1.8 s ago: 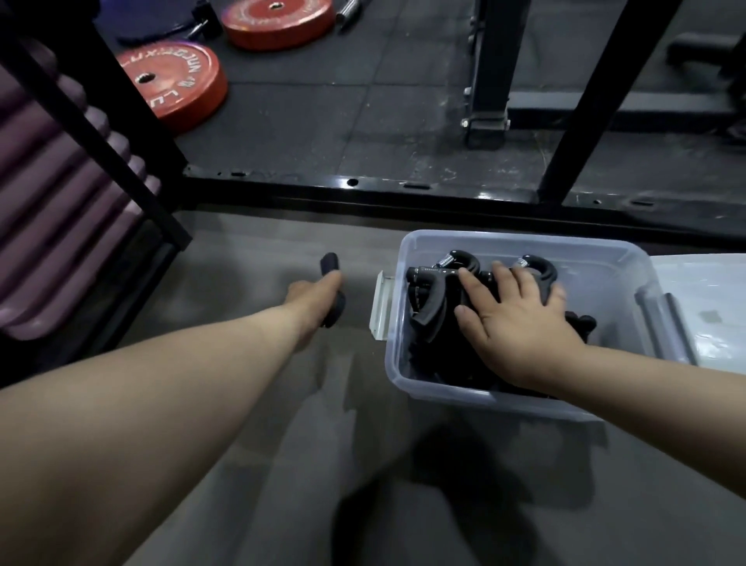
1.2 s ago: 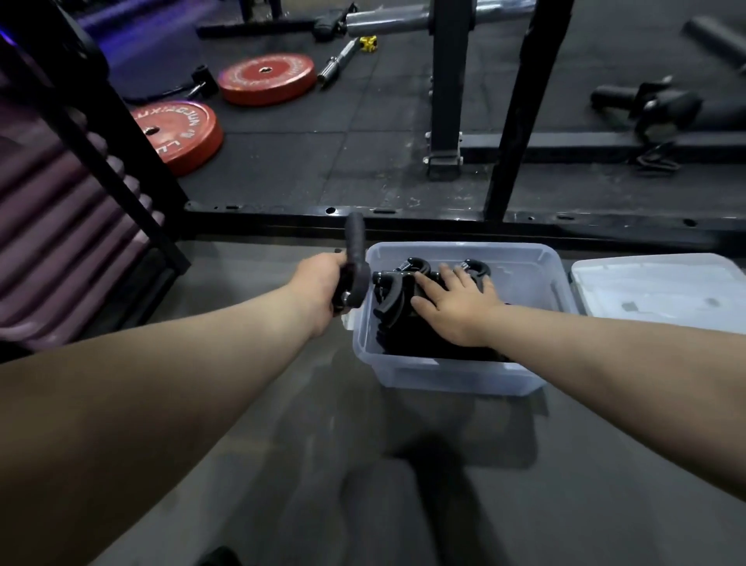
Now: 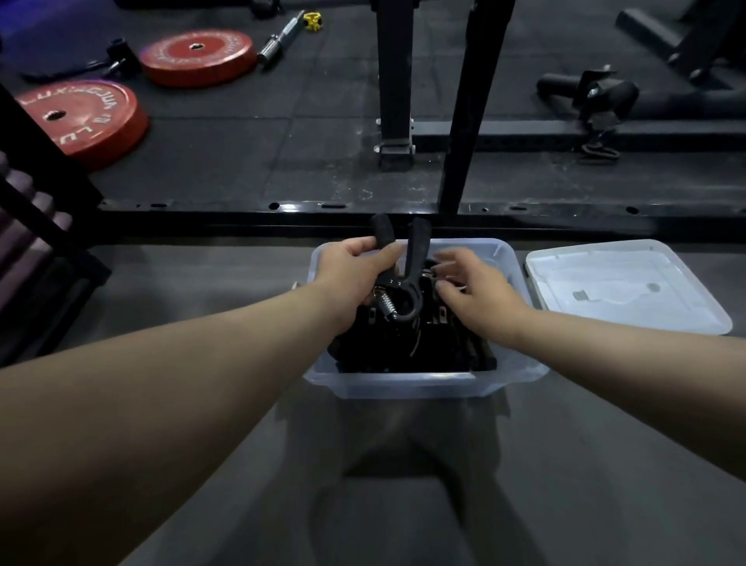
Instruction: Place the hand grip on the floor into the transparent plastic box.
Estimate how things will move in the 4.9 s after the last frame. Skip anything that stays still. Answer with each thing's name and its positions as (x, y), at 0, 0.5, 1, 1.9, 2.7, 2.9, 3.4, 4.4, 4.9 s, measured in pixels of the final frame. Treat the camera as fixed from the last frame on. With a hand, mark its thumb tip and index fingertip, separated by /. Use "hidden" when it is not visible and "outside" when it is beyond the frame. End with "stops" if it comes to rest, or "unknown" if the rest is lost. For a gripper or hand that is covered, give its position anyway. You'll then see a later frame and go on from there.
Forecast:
black hand grip: (399, 274) (424, 287) (515, 279) (462, 305) (469, 305) (468, 305) (462, 299) (468, 289) (472, 284)
left hand: (409, 246)/(396, 243) (441, 263)/(439, 258) (409, 275)/(411, 263) (410, 288)/(407, 260) (409, 288)/(407, 262) (410, 289)/(408, 262) (402, 290)/(398, 263) (422, 318)/(394, 314) (375, 297)/(373, 291)
right hand: (441, 281)/(434, 253) (438, 269)/(423, 219) (506, 258)/(530, 242) (463, 321)/(476, 314) (468, 316)/(477, 325) (468, 316)/(480, 318) (479, 295)/(482, 294) (428, 309)/(444, 290) (430, 310)/(449, 297)

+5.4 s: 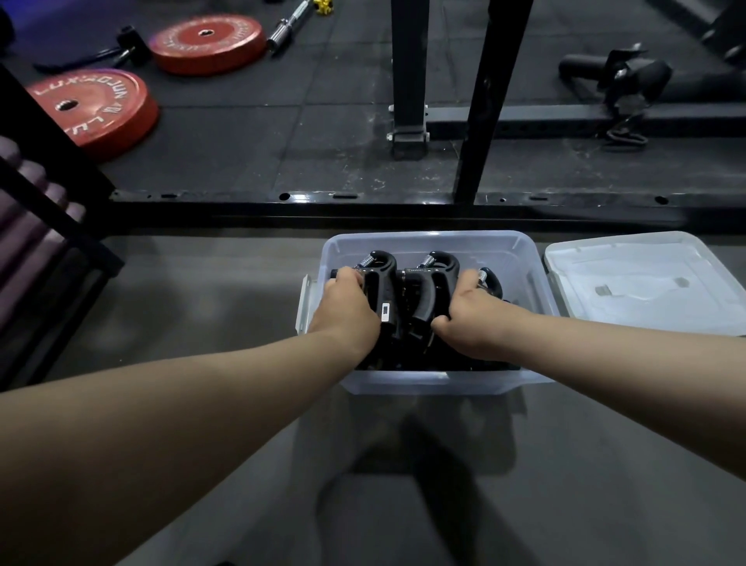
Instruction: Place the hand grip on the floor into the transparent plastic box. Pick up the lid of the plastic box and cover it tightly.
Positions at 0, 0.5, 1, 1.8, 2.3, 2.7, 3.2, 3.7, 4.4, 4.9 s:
black hand grip: (490, 287) (493, 286) (495, 283) (495, 289) (490, 290) (485, 291) (480, 291) (487, 284) (531, 327) (531, 327)
left hand: (355, 305)/(363, 284) (399, 302)/(374, 302) (419, 307)/(394, 279) (435, 378)/(410, 372) (412, 317)/(412, 290) (426, 311)/(403, 324) (424, 322)/(401, 330) (425, 322)/(403, 329) (498, 285)/(483, 272) (641, 297)/(623, 294)
right hand: (440, 315)/(464, 298) (441, 315)/(469, 296) (439, 311)/(452, 289) (442, 326)/(453, 284) (442, 320)/(446, 288) (449, 318)/(449, 294) (474, 314)/(477, 310) (481, 309)/(482, 312) (586, 283)/(576, 270) (631, 349)/(626, 333)

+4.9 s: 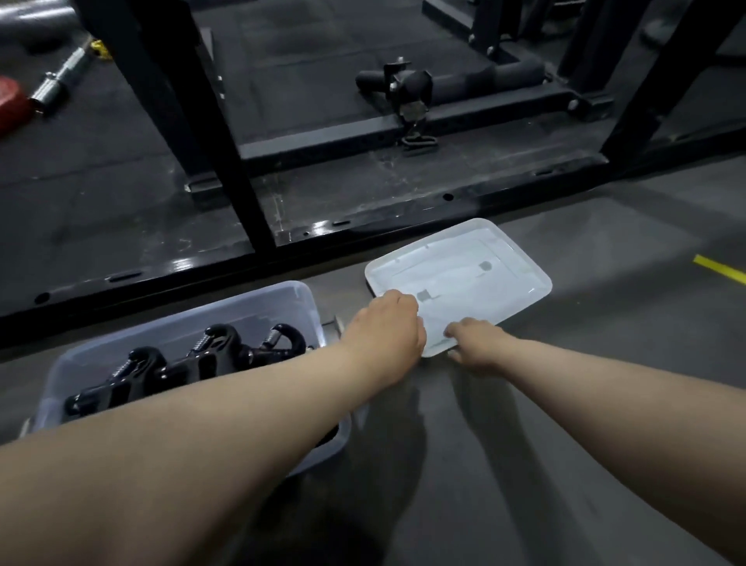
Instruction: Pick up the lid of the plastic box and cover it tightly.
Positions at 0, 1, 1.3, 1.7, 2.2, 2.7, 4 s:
translucent white plastic lid: (458, 282) (452, 336) (440, 341) (437, 342) (457, 306) (474, 202) (157, 244)
left hand: (416, 315)/(409, 313) (331, 307)/(326, 276) (316, 356)/(306, 314) (279, 382)/(271, 338) (277, 389)/(271, 343) (207, 359)/(217, 369) outside
right hand: (450, 351)/(447, 333) (551, 341)/(554, 345) (514, 326)/(522, 342) (513, 359)/(531, 360) (552, 301)/(549, 309) (637, 198)/(604, 226) (281, 226)/(230, 217)

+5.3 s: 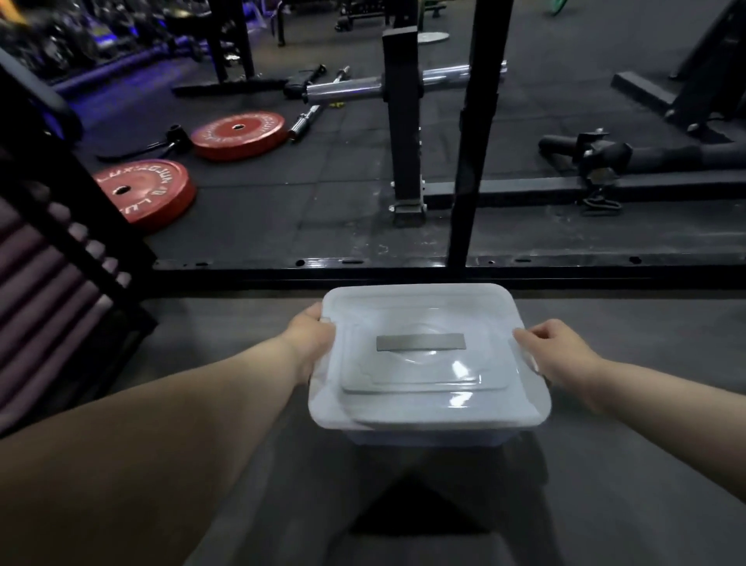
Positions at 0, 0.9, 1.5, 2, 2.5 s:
left hand: (339, 328)/(349, 314) (344, 332)/(321, 346) (337, 341)/(317, 356) (339, 341)/(316, 349) (336, 343)/(322, 352)
right hand: (518, 332)/(527, 357) (525, 333)/(532, 334) (526, 331)/(519, 349) (508, 333)/(525, 344) (511, 334)/(527, 344)

